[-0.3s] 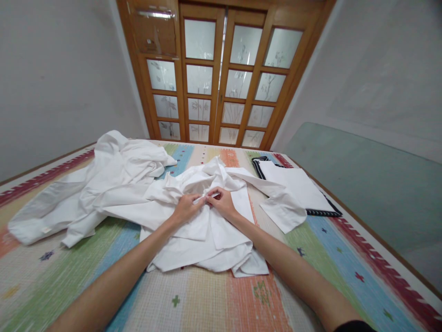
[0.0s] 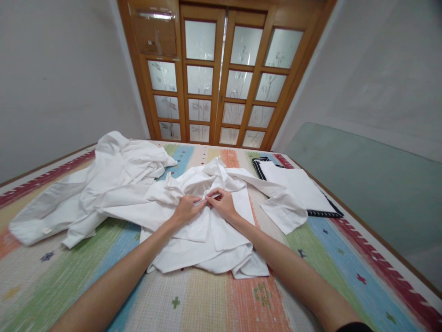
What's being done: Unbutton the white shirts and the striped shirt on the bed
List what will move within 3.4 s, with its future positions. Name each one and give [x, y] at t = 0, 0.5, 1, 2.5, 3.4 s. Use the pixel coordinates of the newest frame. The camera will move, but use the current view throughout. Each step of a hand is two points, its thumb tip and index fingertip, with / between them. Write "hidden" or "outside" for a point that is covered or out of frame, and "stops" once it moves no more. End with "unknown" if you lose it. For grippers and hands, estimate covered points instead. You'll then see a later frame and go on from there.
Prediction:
left hand: [206, 201]/[207, 207] [201, 197]/[200, 202] [188, 174]/[187, 176] [212, 209]/[214, 212] [214, 210]/[213, 212]
right hand: [206, 197]/[208, 198] [229, 180]/[232, 182] [206, 193]/[210, 202] [212, 206]/[217, 204] [211, 208]/[217, 207]

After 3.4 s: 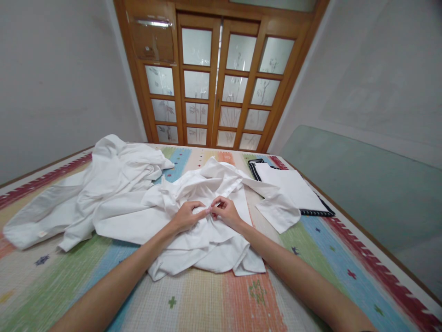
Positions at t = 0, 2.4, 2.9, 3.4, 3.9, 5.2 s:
white button-up shirt: [203, 219] [189, 237] [138, 203] [104, 181] [98, 180] [97, 182]
white button-up shirt: [291, 187] [291, 187] [291, 187] [291, 186] [291, 187] [221, 190]
left hand: [210, 210]/[210, 213] [168, 222]/[171, 193] unknown
right hand: [207, 209]/[213, 207] [160, 231]/[155, 216] [225, 201]/[216, 190] [265, 194]/[270, 191] [268, 187]/[271, 186] [243, 164]/[242, 163]

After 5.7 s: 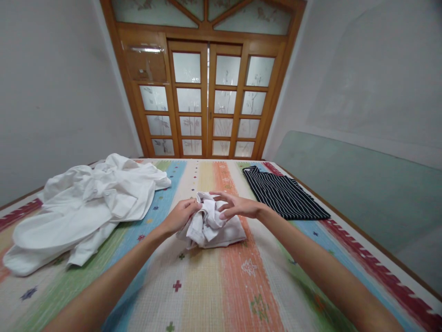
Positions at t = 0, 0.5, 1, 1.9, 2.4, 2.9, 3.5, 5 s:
white button-up shirt: [211, 223] [205, 225] [205, 228] [193, 231] [199, 231] [200, 236] [182, 218] [192, 242]
left hand: [203, 204]/[200, 213] [193, 209]/[198, 208] [207, 209]/[207, 206] [176, 191]/[175, 180] [182, 201]/[177, 198] [192, 204]/[187, 170] [168, 176]/[166, 180] [184, 192]/[169, 175]
right hand: [220, 218]/[208, 197] [216, 203]/[213, 199] [209, 203]/[202, 205] [203, 193]/[211, 208] [216, 192]/[206, 194] [208, 194]/[196, 196] [208, 200]/[206, 203] [199, 192]/[201, 199]

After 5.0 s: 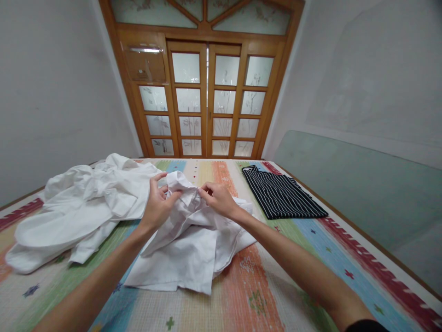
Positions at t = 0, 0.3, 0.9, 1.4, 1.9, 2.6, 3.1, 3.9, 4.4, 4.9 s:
white button-up shirt: [191, 238] [193, 241] [194, 243] [193, 244] [191, 244] [193, 244] [195, 245] [195, 251] stops
left hand: [183, 191]/[169, 174] [184, 196]/[190, 181] [193, 200]/[191, 202] [191, 201]/[193, 204] [194, 207]/[191, 208] [188, 203]/[187, 204] [199, 210]/[194, 214] [191, 208]/[192, 211] [189, 206]/[188, 208] [202, 214]/[197, 221]
right hand: [198, 191]/[200, 198] [197, 195]/[197, 199] [194, 199]/[197, 204] [193, 202]/[196, 207] [205, 202]/[206, 204] [193, 200]/[202, 206] [196, 199]/[200, 204] [230, 191]/[231, 196] [196, 207]/[205, 216] [200, 206]/[202, 211]

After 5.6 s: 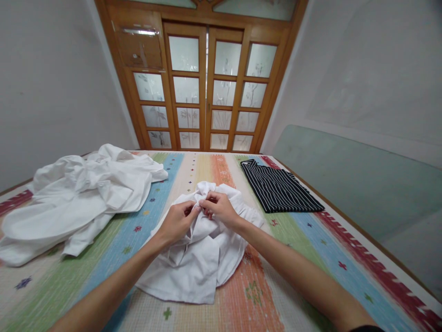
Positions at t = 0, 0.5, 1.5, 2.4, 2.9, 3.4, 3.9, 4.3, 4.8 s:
white button-up shirt: [198, 244] [198, 246] [199, 245] [197, 251] [197, 252] [198, 252] [194, 244] [201, 200] [208, 225]
left hand: [202, 207]/[203, 214] [203, 210]/[207, 212] [198, 210]/[198, 216] [200, 205]/[202, 213] [204, 206]/[205, 215] [204, 207]/[204, 208] [178, 193]/[177, 196] [165, 180]/[164, 183] [177, 219]/[185, 213]
right hand: [198, 202]/[205, 207] [201, 206]/[209, 210] [201, 202]/[205, 207] [198, 201]/[205, 206] [198, 198]/[206, 203] [200, 200]/[209, 204] [225, 183]/[229, 187] [238, 147]/[234, 151] [197, 216]/[205, 222]

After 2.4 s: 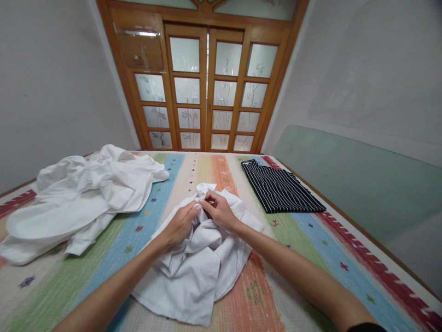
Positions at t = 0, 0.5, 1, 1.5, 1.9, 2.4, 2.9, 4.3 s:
white button-up shirt: [198, 251] [198, 252] [199, 253] [195, 244] [202, 200] [209, 225] [204, 226] [203, 228]
left hand: [201, 205]/[203, 213] [205, 207]/[205, 215] [205, 207]/[205, 208] [179, 193]/[178, 196] [167, 180]/[165, 183] [178, 219]/[186, 213] [212, 218]/[209, 216] [191, 198]/[192, 201]
right hand: [199, 202]/[206, 206] [199, 198]/[207, 203] [201, 201]/[210, 204] [226, 184]/[229, 188] [239, 147]/[235, 152] [198, 217]/[206, 222] [211, 204]/[214, 214] [231, 192]/[232, 200]

